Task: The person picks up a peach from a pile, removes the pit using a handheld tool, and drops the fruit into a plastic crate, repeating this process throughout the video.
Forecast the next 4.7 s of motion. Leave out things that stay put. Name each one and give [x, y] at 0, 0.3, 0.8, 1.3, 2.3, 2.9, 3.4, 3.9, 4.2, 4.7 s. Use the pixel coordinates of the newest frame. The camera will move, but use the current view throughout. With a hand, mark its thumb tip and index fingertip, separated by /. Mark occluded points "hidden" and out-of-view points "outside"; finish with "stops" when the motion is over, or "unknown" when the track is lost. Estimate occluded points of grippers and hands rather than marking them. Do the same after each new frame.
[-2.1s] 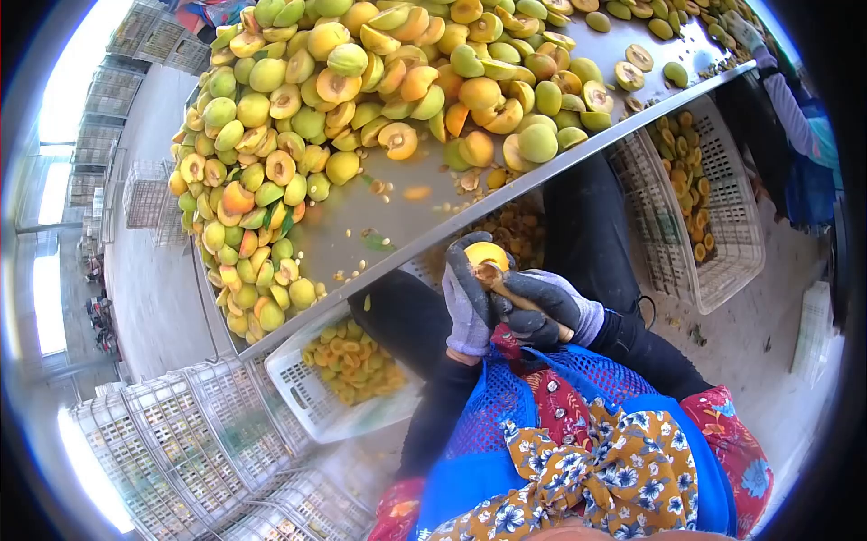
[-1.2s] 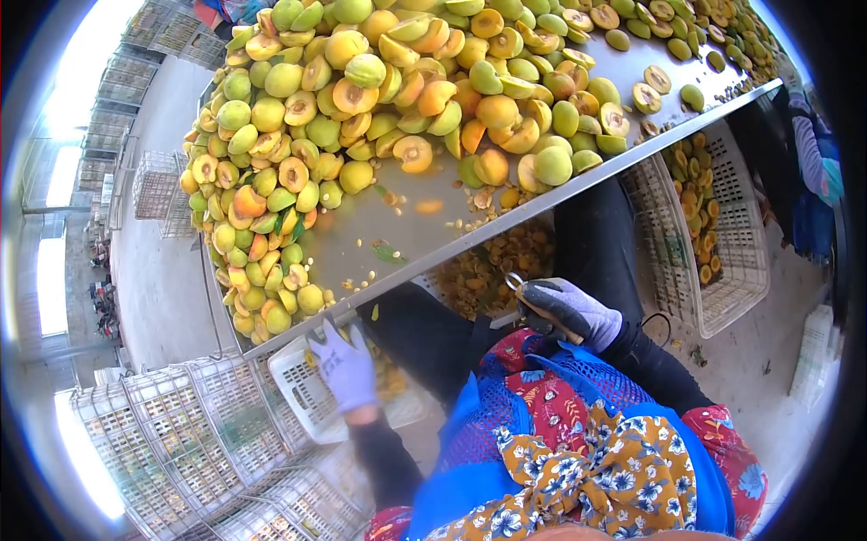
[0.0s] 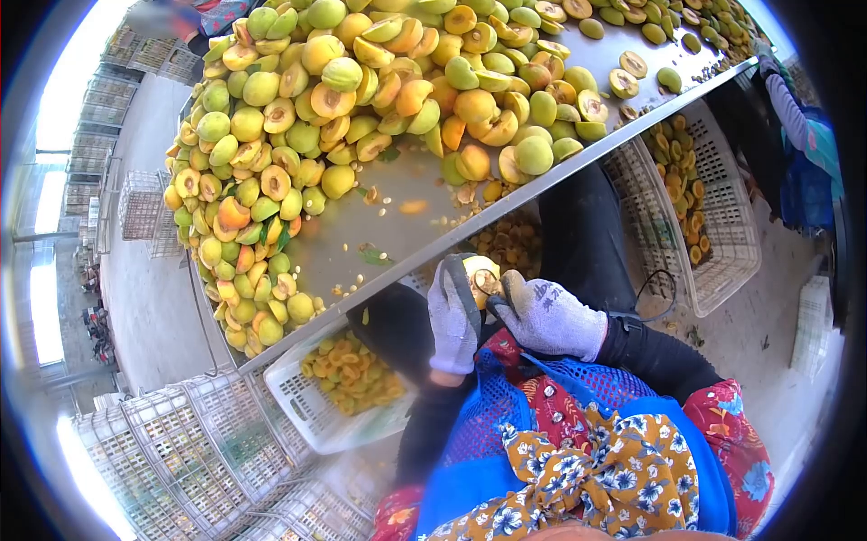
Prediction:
wooden-handled pitting tool: [499, 292] [505, 300] [526, 320] [529, 312] [518, 313] [496, 275] [490, 286] [495, 296] [503, 305] [523, 312]
orange-yellow peach half: [480, 277] [491, 277] [504, 282] [508, 286] hidden hidden hidden hidden hidden hidden
green peach half: [452, 169] [452, 169] [452, 169] [452, 169] hidden [461, 264] [464, 275] [476, 276] [485, 277] [499, 285]
left hand: [458, 265]/[473, 260] [472, 269]/[472, 259] [489, 273]/[482, 270] [491, 274]/[507, 271] [472, 179]/[447, 148] [418, 238]/[465, 235] [438, 264]/[467, 252] [457, 273]/[472, 260] [471, 270]/[482, 263] [481, 273]/[505, 274]
right hand: [495, 306]/[511, 294] [502, 299]/[508, 325] [508, 299]/[517, 325] [518, 290]/[527, 317] [511, 300]/[505, 323] [495, 294]/[509, 278] [492, 302]/[501, 282] [489, 299]/[488, 321] [497, 291]/[498, 323] [514, 289]/[520, 319]

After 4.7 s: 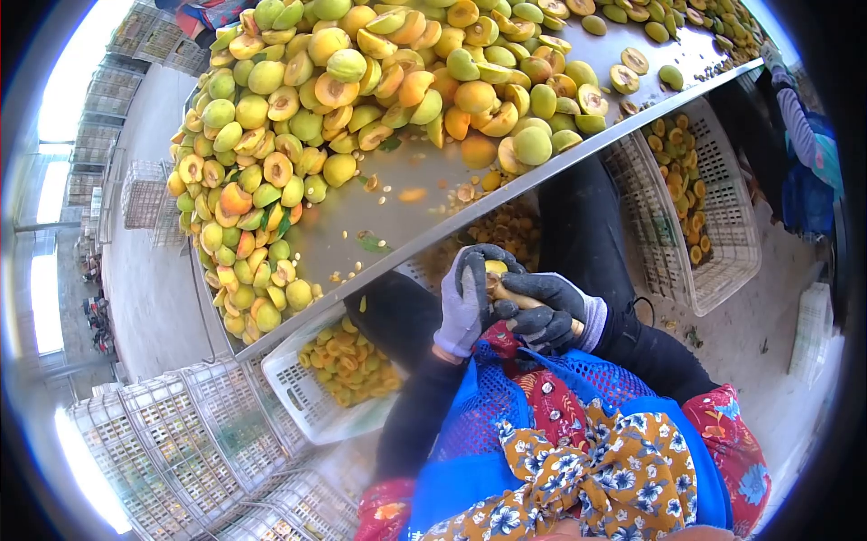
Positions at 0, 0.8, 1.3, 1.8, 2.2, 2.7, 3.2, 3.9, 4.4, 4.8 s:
wooden-handled pitting tool: [518, 298] [481, 278] [477, 267] [471, 263] [472, 272] [490, 280] [506, 293] [493, 268] [475, 253] [494, 244]
pale yellow peach half: [278, 168] [278, 168] [340, 206] [441, 252] [457, 257] [477, 255] [476, 263] hidden hidden hidden
peach half with leaf: hidden hidden hidden [306, 244] [306, 244] [306, 244] [306, 244] [306, 244] [380, 254] [452, 260]
left hand: [476, 257]/[501, 260] [268, 259]/[250, 253] [341, 202]/[339, 200] [407, 238]/[442, 226] [439, 250]/[451, 233] [459, 250]/[471, 240] [446, 258]/[473, 244] [306, 291]/[279, 290] [391, 253]/[378, 236] [467, 267]/[445, 241]
right hand: [510, 275]/[514, 304] [476, 285]/[488, 298] [478, 278]/[485, 283] [472, 281]/[486, 269] [470, 293]/[479, 281] [487, 272]/[489, 301] [495, 269]/[498, 301] [491, 288]/[483, 265] [466, 277]/[473, 252] [479, 265]/[482, 250]

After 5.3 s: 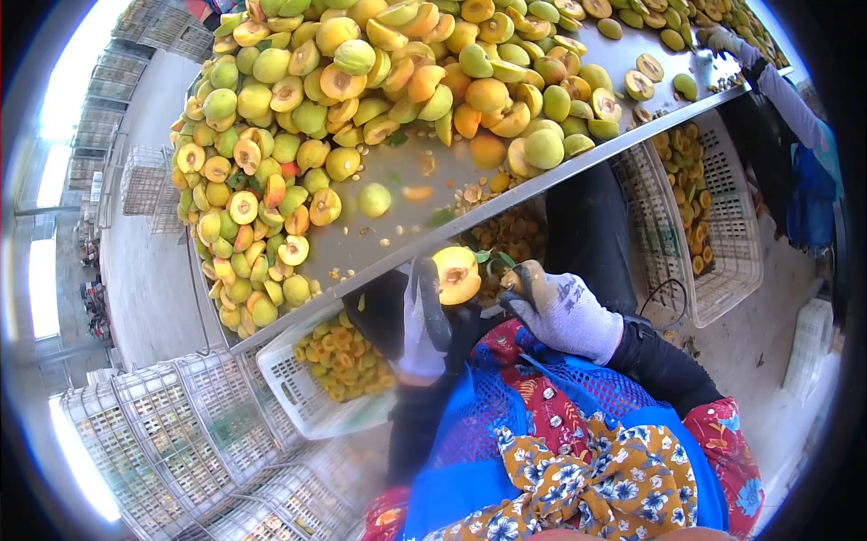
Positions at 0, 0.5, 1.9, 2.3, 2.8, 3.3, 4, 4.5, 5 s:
wooden-handled pitting tool: [511, 279] [493, 291] [491, 278] [486, 286] [501, 298] [525, 312] [497, 291] [492, 293] [492, 265]
yellow-green peach half: [374, 199] [374, 199] [423, 232] [472, 272] [486, 273] [504, 276] hidden hidden hidden
golden peach half: [325, 207] [325, 207] [325, 207] [325, 207] [325, 207] [325, 207] [325, 207] [348, 191] [453, 255]
left hand: [446, 272]/[448, 253] [464, 275]/[459, 257] [393, 217]/[421, 214] [453, 260]/[466, 250] [466, 269]/[473, 255] [480, 268]/[495, 258] [344, 330]/[323, 318] [362, 203]/[335, 184] [446, 274]/[447, 229]
right hand: [506, 305]/[522, 281] [488, 310]/[501, 309] [490, 298]/[501, 285] [486, 313]/[497, 293] [500, 302]/[503, 327] [514, 288]/[513, 323] [496, 288]/[492, 312] [489, 295]/[496, 314] [492, 289]/[508, 273]

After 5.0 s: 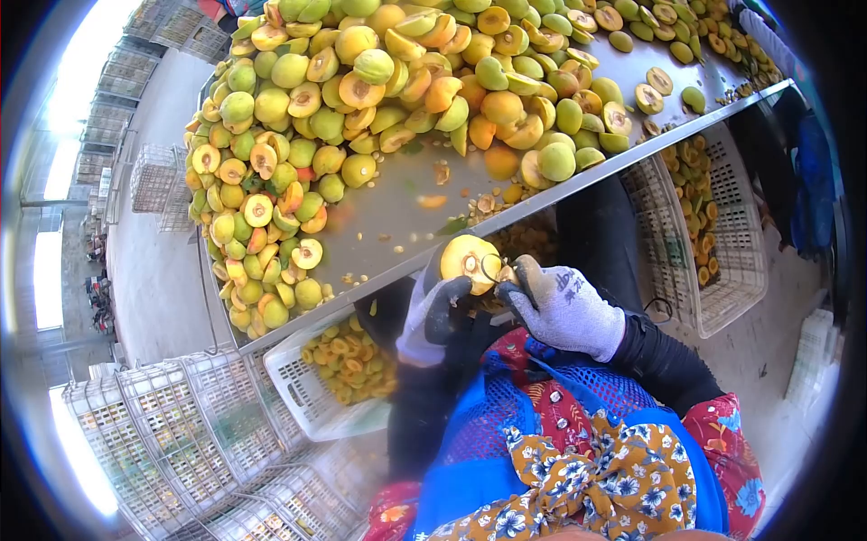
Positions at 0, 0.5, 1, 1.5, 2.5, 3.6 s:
wooden-handled pitting tool: [505, 275] [499, 301] [522, 331] [528, 323] [520, 309] [507, 303]
golden peach half: [469, 264] [484, 294] [502, 299] [494, 289] hidden hidden
small pale peach half: [306, 253] [306, 253] [306, 253] [306, 253] [363, 245] [494, 289]
left hand: [461, 282]/[462, 238] [498, 289]/[483, 267] [480, 284]/[499, 276] [475, 274]/[492, 262] [369, 240]/[357, 226] [466, 271]/[495, 270]
right hand: [505, 298]/[521, 283] [504, 319]/[523, 304] [513, 305]/[517, 342] [530, 299]/[526, 337] [512, 303]/[507, 325] [516, 335]/[509, 315]

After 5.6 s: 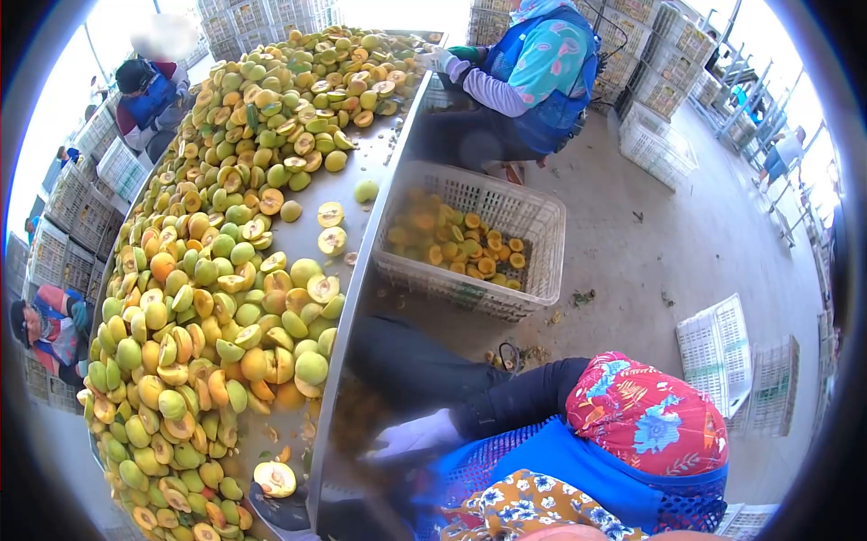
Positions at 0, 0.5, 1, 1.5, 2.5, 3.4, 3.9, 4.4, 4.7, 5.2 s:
wooden-handled pitting tool: hidden [356, 474] [360, 479] [380, 474] [370, 470] [351, 455] [352, 481] [363, 481] [363, 473] [371, 485]
round yellow peach half: [275, 479] [325, 485] [332, 480] [348, 470] hidden hidden hidden hidden hidden hidden
orange peach half: hidden [237, 518] [237, 518] [237, 518] [237, 518] [296, 486] [324, 492] [328, 481] [330, 540] hidden
left hand: [304, 489]/[276, 476] [293, 490]/[317, 464] [321, 480]/[324, 471] [332, 469]/[342, 459] outside [290, 489]/[295, 476] [309, 485]/[327, 472] [314, 479]/[330, 464] [318, 539]/[314, 535] [232, 504]/[210, 509]
right hand: [374, 466]/[386, 465] [363, 481]/[364, 462] [359, 487]/[379, 487] [364, 468]/[382, 484] [367, 475]/[375, 478] [358, 466]/[352, 447] [363, 491]/[364, 475] [352, 471]/[365, 489] [349, 462]/[367, 484] [357, 478]/[378, 495]

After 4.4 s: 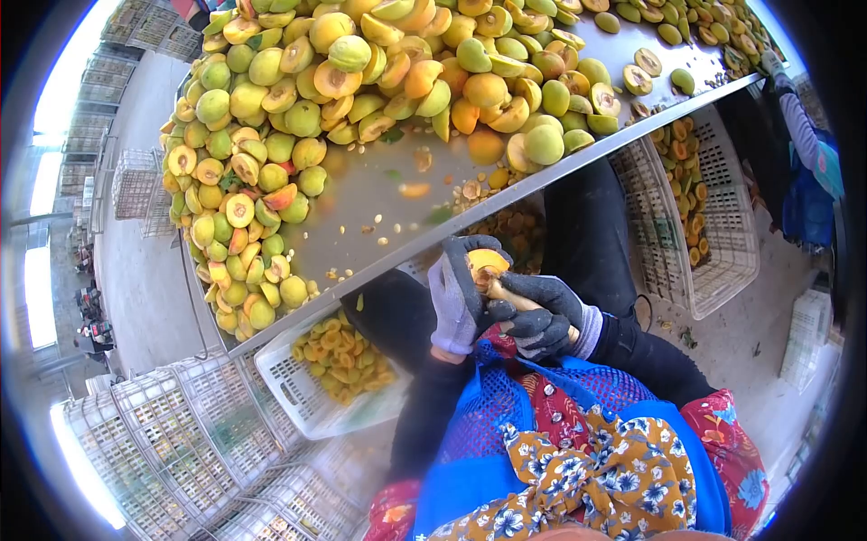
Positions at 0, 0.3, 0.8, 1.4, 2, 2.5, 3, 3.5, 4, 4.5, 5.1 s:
wooden-handled pitting tool: [512, 296] [517, 288] [509, 306] [488, 282] [493, 287] [499, 298] [518, 318] [546, 305] [511, 282] stops
orange peach half: [486, 265] [380, 313] hidden hidden hidden hidden hidden hidden hidden hidden hidden
red-orange peach piece: [280, 197] [279, 198] [277, 198] [411, 243] [474, 271] [481, 276] [496, 287] [465, 270] [460, 272] [483, 285] [466, 266]
left hand: [459, 246]/[485, 246] [366, 301]/[362, 291] [300, 197]/[269, 188] [424, 251]/[394, 220] [471, 280]/[449, 248] [461, 280]/[451, 256] [470, 291]/[475, 259] [452, 264]/[453, 249] [454, 278]/[439, 253] [468, 289]/[460, 265] [434, 274]/[422, 250]
right hand: [507, 274]/[509, 307] [515, 263]/[509, 301] [505, 287]/[499, 320] [491, 300]/[496, 294] [496, 307]/[506, 296] [494, 316]/[494, 322] [506, 295]/[508, 327] [544, 285]/[544, 328] [516, 303]/[517, 280] [514, 305]/[521, 284] [513, 293]/[523, 277]

